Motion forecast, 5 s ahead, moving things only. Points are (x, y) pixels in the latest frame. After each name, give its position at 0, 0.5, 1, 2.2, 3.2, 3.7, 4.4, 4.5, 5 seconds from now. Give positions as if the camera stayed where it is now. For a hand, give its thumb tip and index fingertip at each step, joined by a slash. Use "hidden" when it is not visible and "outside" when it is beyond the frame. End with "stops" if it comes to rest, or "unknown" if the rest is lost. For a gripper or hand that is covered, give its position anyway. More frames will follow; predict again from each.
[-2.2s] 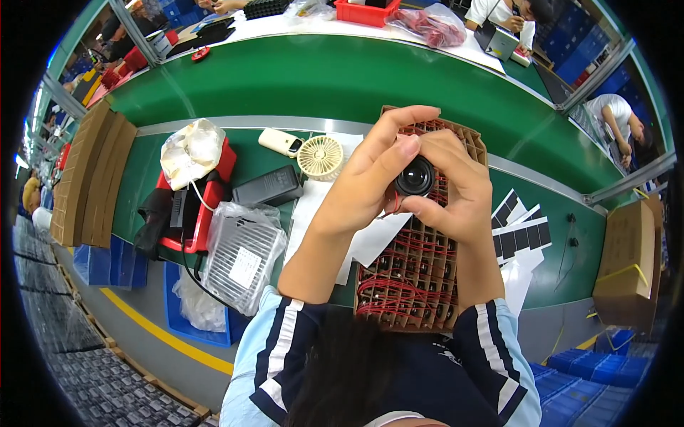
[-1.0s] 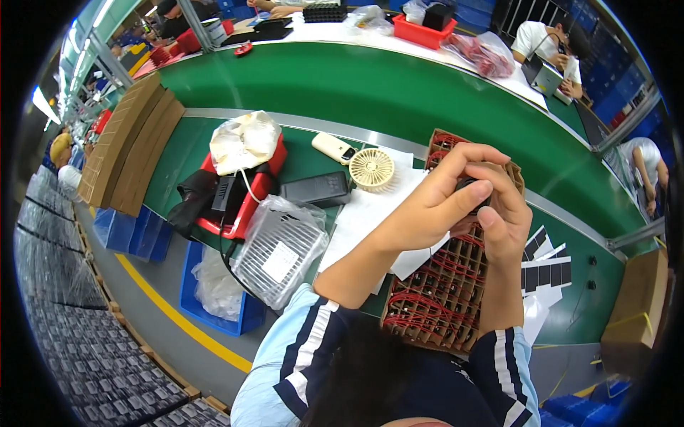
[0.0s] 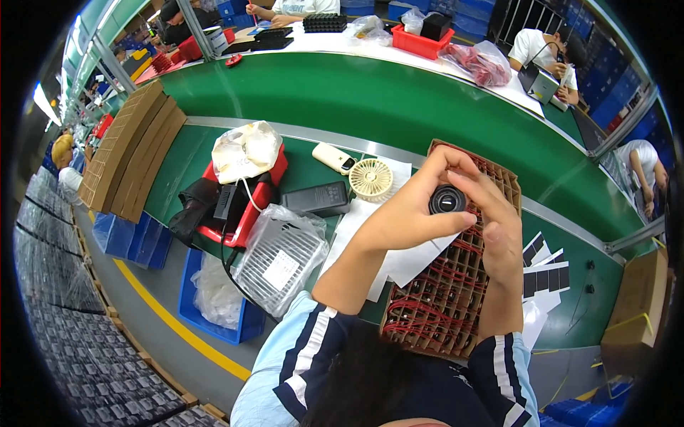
small round black speaker with red wire: (447, 202) (380, 162) (428, 175) (405, 157) (385, 153) (418, 158) (452, 181) (455, 179) (459, 192)
left hand: (474, 219)/(472, 168) (355, 123)/(373, 160) (381, 122)/(395, 157) (391, 133)/(422, 163) (350, 116)/(405, 147) (397, 123)/(427, 141) (442, 155)/(452, 157) (446, 157)/(452, 157) (454, 183)/(449, 174)
right hand: (496, 227)/(458, 178) (485, 205)/(481, 186) (549, 279)/(552, 272) (541, 246)/(545, 246) (548, 241)/(550, 243) (522, 197)/(517, 196) (469, 191)/(464, 184) (468, 188)/(465, 183) (462, 202)/(472, 154)

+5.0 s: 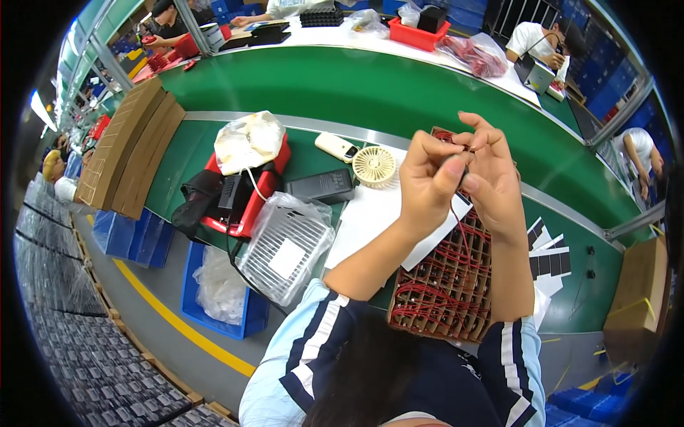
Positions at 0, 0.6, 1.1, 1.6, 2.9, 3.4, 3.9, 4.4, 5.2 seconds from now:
small round black speaker with red wire: (462, 171) hidden hidden hidden (583, 258) stops
small round black speaker with red wire: hidden hidden hidden hidden hidden (500, 125) (421, 145) (422, 142) (468, 172)
left hand: (456, 163)/(450, 155) (468, 161)/(451, 143) (478, 176)/(470, 165) (477, 199)/(469, 185) (517, 191)/(521, 184) (484, 130)/(503, 129) (415, 117)/(441, 133) (420, 116)/(441, 135) (471, 139)/(479, 168)
right hand: (464, 180)/(472, 135) (494, 245)/(477, 235) (600, 272)/(595, 287) (593, 301)/(590, 305) (558, 276)/(566, 269) (518, 268)/(524, 270) (518, 275)/(523, 280) (524, 273)/(528, 277) (543, 253)/(542, 258)

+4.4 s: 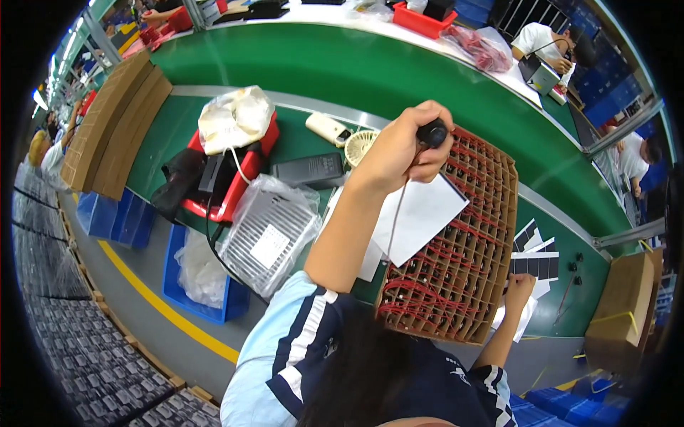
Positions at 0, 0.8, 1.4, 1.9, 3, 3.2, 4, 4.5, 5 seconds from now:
small round black speaker with red wire: (432, 133) (478, 172) (486, 187) (488, 195) (440, 211) (435, 212) (427, 208) stops
left hand: (432, 104)/(453, 128) (486, 138)/(490, 169) (496, 150)/(491, 169) (498, 155)/(494, 178) (482, 250)/(467, 237) (454, 219)/(436, 214) (447, 205)/(436, 211) stops
right hand: (512, 275)/(516, 279) (536, 259)/(533, 264) (505, 200)/(504, 191) (504, 205)/(504, 195) (495, 185)/(483, 148) (453, 157)/(453, 147) (428, 158)/(432, 160) stops

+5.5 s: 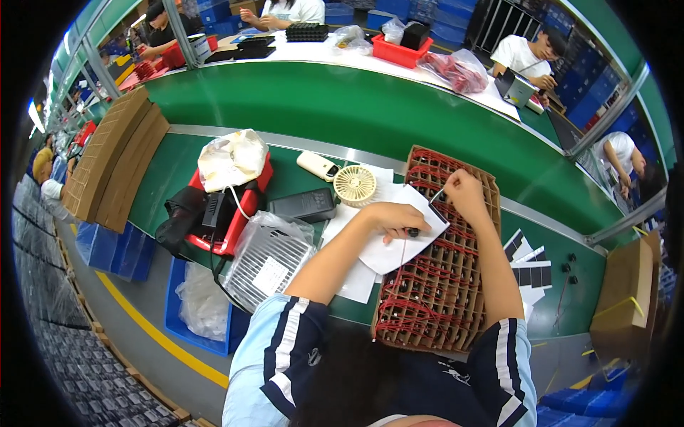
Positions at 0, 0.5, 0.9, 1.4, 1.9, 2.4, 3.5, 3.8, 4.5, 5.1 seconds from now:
small round black speaker with red wire: (413, 232) (405, 176) (397, 149) (438, 186) (445, 197) (445, 200) (452, 190) (449, 184) stops
narrow black foam tape strip: (436, 205) (494, 234) (479, 213) (464, 221) (464, 215) (460, 213) (467, 206) stops
left hand: (428, 227)/(415, 235) (412, 154)/(419, 180) (400, 155)/(408, 136) (444, 202)/(439, 164) (456, 218)/(438, 181) (457, 217)/(436, 184) (457, 209)/(446, 172) (454, 193)/(445, 168) (455, 197)/(451, 174) (458, 188)/(448, 174)
right hand: (447, 184)/(450, 184) (488, 172)/(485, 159) (460, 174)/(455, 153) (467, 197)/(464, 180) (473, 210)/(469, 198) (470, 216)/(475, 187) (466, 210)/(467, 207) (466, 216)/(469, 213) (459, 206)/(462, 203) (462, 200)/(463, 198)

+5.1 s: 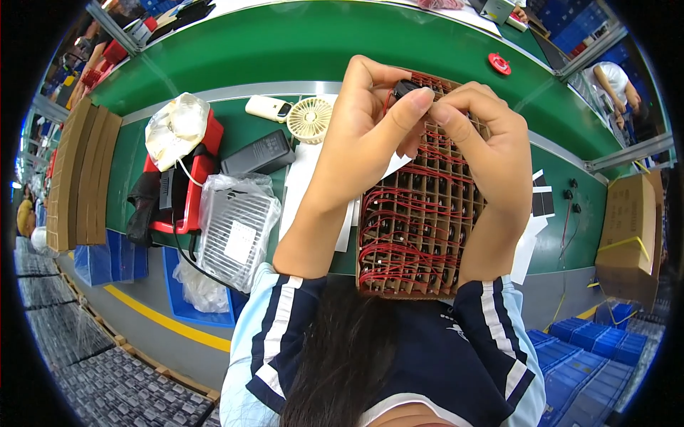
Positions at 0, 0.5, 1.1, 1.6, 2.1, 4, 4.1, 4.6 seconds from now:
small round black speaker with red wire: (410, 94) (419, 102) (414, 103) (398, 89) (407, 96) (417, 106) (421, 107) (409, 100)
left hand: (425, 97)/(409, 81) (398, 77)/(402, 85) (405, 85)/(403, 90) (419, 95)/(402, 78) (419, 95)/(398, 88) (428, 111)/(402, 98) (427, 109)/(411, 96) (429, 109)/(395, 87)
right hand: (435, 113)/(437, 112) (438, 108)/(440, 109) (432, 112)/(431, 113) (433, 117)/(433, 113) (431, 111)/(430, 110) (434, 119)/(444, 125) (438, 120)/(446, 124) (434, 115)/(438, 119)

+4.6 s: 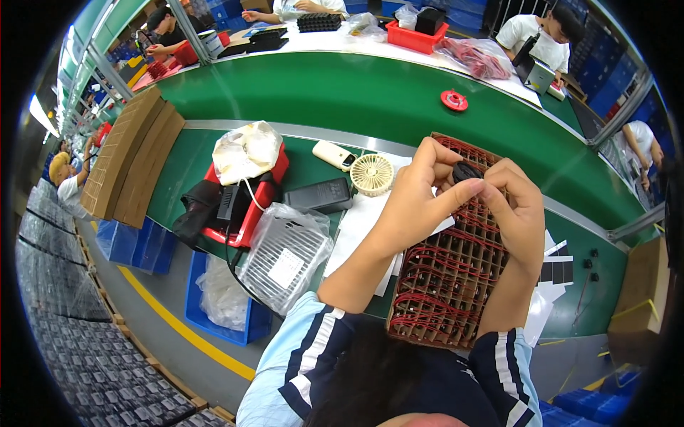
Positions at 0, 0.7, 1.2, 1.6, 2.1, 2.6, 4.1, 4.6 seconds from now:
left hand: (480, 186)/(456, 163) (459, 164)/(478, 169) (457, 166)/(460, 135) (450, 161)/(455, 135) (455, 158)/(456, 133) (451, 156)/(454, 129) (454, 154)/(451, 123) (456, 152)/(456, 130)
right hand: (483, 190)/(485, 194) (468, 202)/(482, 182) (456, 209)/(466, 163) (452, 204)/(463, 162) (447, 205)/(461, 158) (457, 197)/(472, 157) (457, 184)/(475, 149) (453, 186)/(470, 154)

